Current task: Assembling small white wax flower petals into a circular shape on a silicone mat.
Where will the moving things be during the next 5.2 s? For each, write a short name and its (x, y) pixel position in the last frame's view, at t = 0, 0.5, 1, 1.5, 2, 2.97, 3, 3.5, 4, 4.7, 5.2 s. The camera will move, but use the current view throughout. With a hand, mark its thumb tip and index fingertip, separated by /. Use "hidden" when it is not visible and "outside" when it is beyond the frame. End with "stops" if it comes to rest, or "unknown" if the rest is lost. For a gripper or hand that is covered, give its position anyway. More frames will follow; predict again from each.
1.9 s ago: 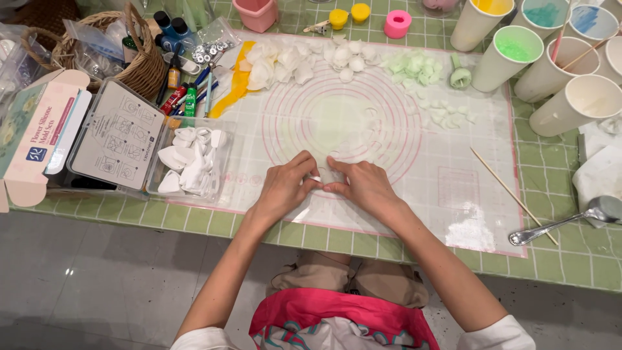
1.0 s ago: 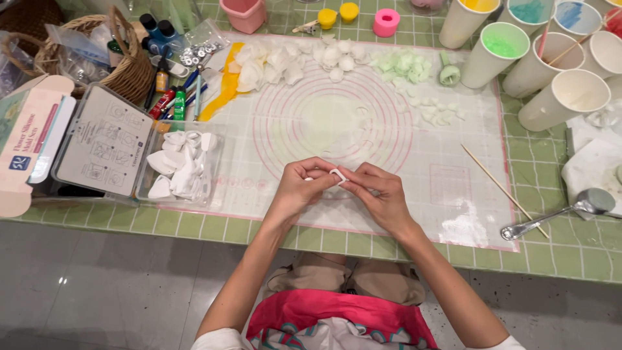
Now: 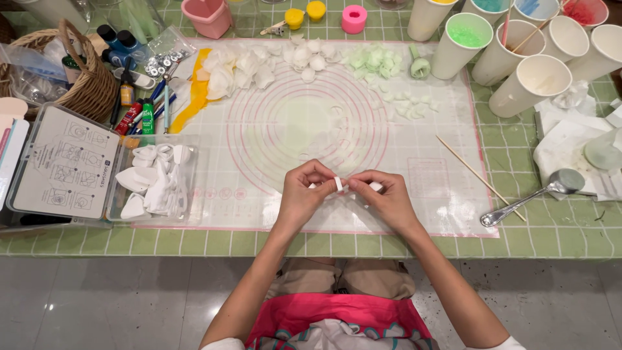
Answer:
white teardrop-shaped petal cutter: (338, 184) (355, 202) (340, 216) stops
white petal mold, convex half: (312, 185) (316, 178) (321, 170) hidden hidden (331, 159) (332, 160) (342, 161) (349, 160) (357, 156) (351, 152)
white petal mold, concave half: (375, 187) (364, 183) (354, 179) (343, 175) (342, 172) (348, 155) (346, 155) (348, 154) (351, 167) (359, 161) (352, 163)
thin pale green wax petal: (345, 185) (372, 163) (354, 162) (341, 172) (341, 170) (348, 155) (346, 155) hidden hidden hidden hidden
left hand: (341, 182)/(334, 180) (347, 210)/(343, 211) (347, 162)/(346, 162) (340, 173)/(334, 173) (339, 168)/(329, 162) (333, 165)/(331, 154) (335, 166)/(333, 157) (345, 165)/(341, 155) (348, 176)/(336, 130) (368, 159)/(359, 143) (349, 174)/(343, 130)
right hand: (353, 183)/(348, 182) (380, 163)/(372, 166) (366, 166)/(356, 166) (352, 167)/(341, 165) (352, 165)/(339, 160) (361, 152)/(348, 142) (361, 152)/(347, 143) (360, 155)/(344, 144) (356, 171)/(349, 148) (375, 151)/(355, 145) (363, 168)/(365, 143)

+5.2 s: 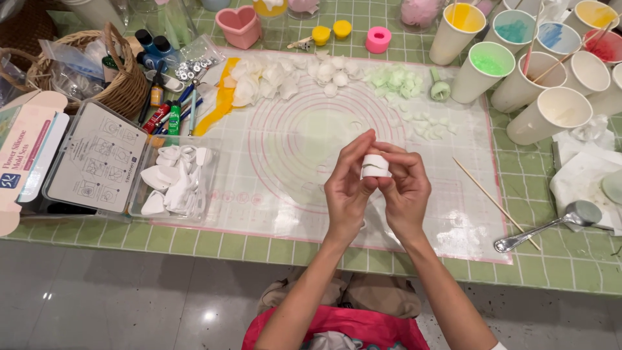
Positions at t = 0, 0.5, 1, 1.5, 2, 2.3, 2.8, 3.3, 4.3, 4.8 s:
white petal mold, convex half: (375, 161) (379, 171) (361, 163) (368, 153) (348, 155) (347, 174) (333, 163) (331, 163) (334, 168) (337, 167)
white petal mold, concave half: (375, 171) (378, 178) (365, 168) (372, 158) (376, 162) (380, 162) (383, 178) (386, 187) (390, 184) (393, 183)
thin pale green wax petal: hidden hidden hidden hidden (376, 162) (377, 163) (360, 155) (357, 156) (360, 161) (364, 160)
left hand: (374, 180)/(369, 140) (377, 181)/(383, 160) (356, 160)/(368, 161) (362, 152)/(367, 137) (342, 151)/(359, 143) (373, 168)/(373, 158) (356, 158)/(349, 162) (352, 157)/(346, 163) (356, 163)/(352, 166) (361, 161)/(358, 165)
right hand: (385, 177)/(387, 155) (387, 200)/(389, 131) (363, 164)/(357, 149) (373, 160)/(373, 139) (390, 165)/(378, 151) (386, 167)/(382, 157) (391, 169)/(384, 168) (360, 176)/(368, 162) (365, 169)/(368, 163) (370, 170)/(370, 162)

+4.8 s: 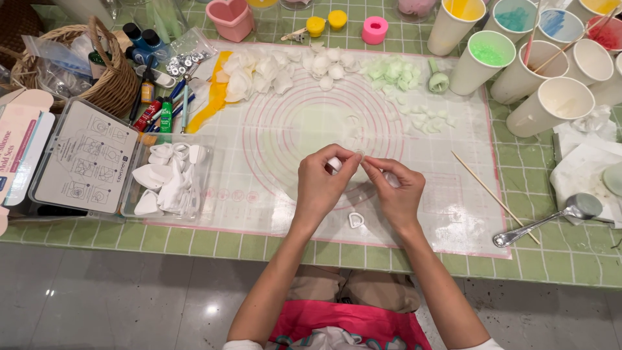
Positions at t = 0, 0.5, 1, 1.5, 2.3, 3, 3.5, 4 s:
white teardrop-shaped petal cutter: (355, 220) (355, 220) (351, 220) (277, 172) (295, 167) (301, 168) stops
white petal mold, convex half: (334, 163) (333, 204) (297, 194) (262, 183) hidden hidden hidden hidden
thin pale green wax petal: (362, 156) (395, 127) (400, 122) stops
left hand: (358, 157)/(355, 162) (352, 206)/(351, 198) (353, 230)/(348, 210) (283, 182)/(272, 169) (300, 175)/(293, 164) (297, 169)/(298, 163) stops
right hand: (368, 165)/(368, 158) (399, 132)/(403, 127) (406, 133)/(405, 122) (334, 168)/(326, 157) (312, 172)/(304, 164) (319, 175)/(308, 171) (320, 176)/(308, 172) (318, 180)/(313, 172)

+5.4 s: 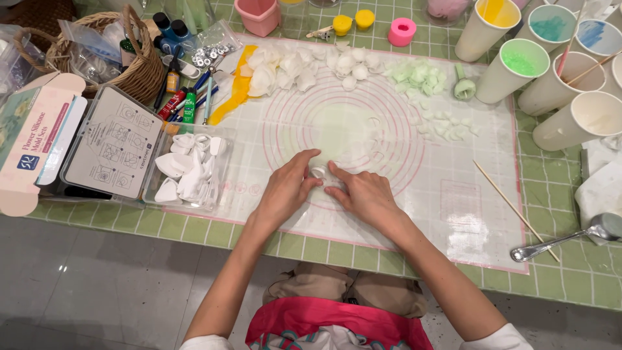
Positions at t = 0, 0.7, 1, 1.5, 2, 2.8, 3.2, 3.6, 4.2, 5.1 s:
white teardrop-shaped petal cutter: (317, 173) (334, 171) (338, 178) (340, 190) (339, 185) (355, 210) (363, 223) stops
white petal mold, convex half: hidden (314, 185) (317, 194) (313, 188) (313, 185) hidden hidden (329, 169) (328, 168) hidden
white petal mold, concave half: hidden hidden (368, 193) (369, 201) (375, 190) hidden hidden hidden (363, 166) (358, 170)
thin pale green wax petal: (317, 173) (334, 172) (339, 180) (341, 191) (343, 185) (372, 160) (373, 160) (360, 162) (360, 169) (357, 171)
left hand: (319, 180)/(315, 158) (332, 173)/(339, 168) (336, 180)/(338, 177) (339, 189)/(336, 191) (339, 184)/(341, 180) (351, 215)/(358, 208) (356, 213)/(363, 208) (352, 162)/(349, 161) (355, 167)/(352, 168) (354, 167)/(347, 167)
right hand: (329, 191)/(331, 164) (338, 189)/(338, 156) (344, 190)/(338, 167) (344, 199)/(339, 179) (348, 189)/(345, 174) (377, 162)/(373, 159) (377, 163)/(372, 158) (370, 166)/(363, 160) (368, 171)/(370, 148) (366, 170)/(358, 157)

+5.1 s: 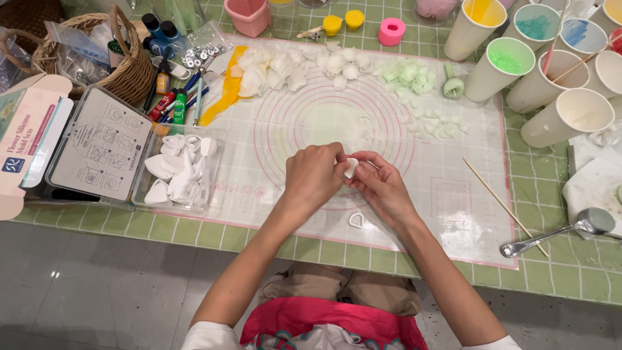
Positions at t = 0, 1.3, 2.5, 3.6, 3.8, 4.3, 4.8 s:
white petal mold, convex half: hidden (340, 147) (364, 157) (362, 158) (362, 162) stops
white petal mold, concave half: (351, 167) (362, 155) (367, 162) (364, 165) (365, 171) stops
thin pale green wax petal: (350, 168) (362, 155) hidden hidden hidden hidden hidden
left hand: (346, 164)/(340, 164) (345, 158)/(341, 143) (357, 178)/(358, 172) (370, 165)/(362, 145) (377, 182)/(365, 147) (367, 180)/(361, 152) (369, 174)/(362, 167)
right hand: (359, 167)/(350, 155) (372, 159)/(364, 145) (367, 166)/(364, 149) (369, 170)/(367, 150) (373, 177)/(371, 155) (364, 178)/(368, 133) (362, 176)/(357, 157)

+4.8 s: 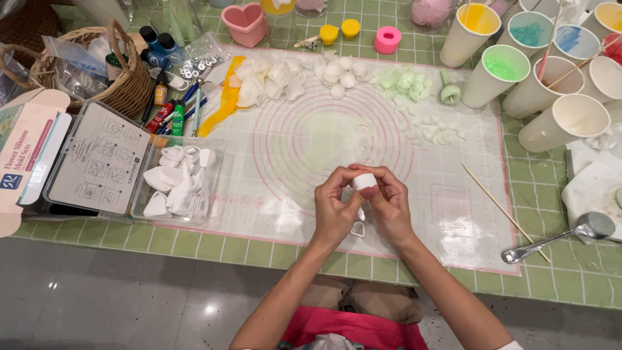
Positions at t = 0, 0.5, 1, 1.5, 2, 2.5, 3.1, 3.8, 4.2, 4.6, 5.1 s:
white petal mold, convex half: (363, 179) (359, 171) (365, 167) (341, 155) (338, 175) (318, 164) (325, 173) (333, 178) (329, 166) (314, 168) hidden
white petal mold, concave half: (365, 185) (360, 176) (370, 171) (371, 171) (372, 173) (383, 167) (375, 192) (379, 193) (394, 183) (444, 167) hidden
thin pale green wax petal: hidden hidden hidden (370, 172) (368, 176) (350, 167) (350, 177) (355, 171) (370, 169) (433, 153) hidden
left hand: (372, 186)/(365, 179) (363, 178)/(359, 171) (357, 164)/(368, 173) (345, 154)/(341, 148) (363, 175)/(365, 165) (346, 165)/(339, 164) (347, 170)/(338, 170) (353, 170)/(345, 163) (347, 165)/(340, 151) (325, 173)/(324, 159) (359, 239)/(354, 220)
right hand: (365, 188)/(359, 169) (365, 179)/(357, 164) (366, 177)/(363, 156) (374, 173)/(367, 161) (374, 176)/(371, 169) (391, 169)/(377, 156) (354, 183)/(357, 173) (359, 180)/(361, 174) (373, 171)/(378, 167) (431, 162)/(437, 155) (398, 164)/(401, 154)

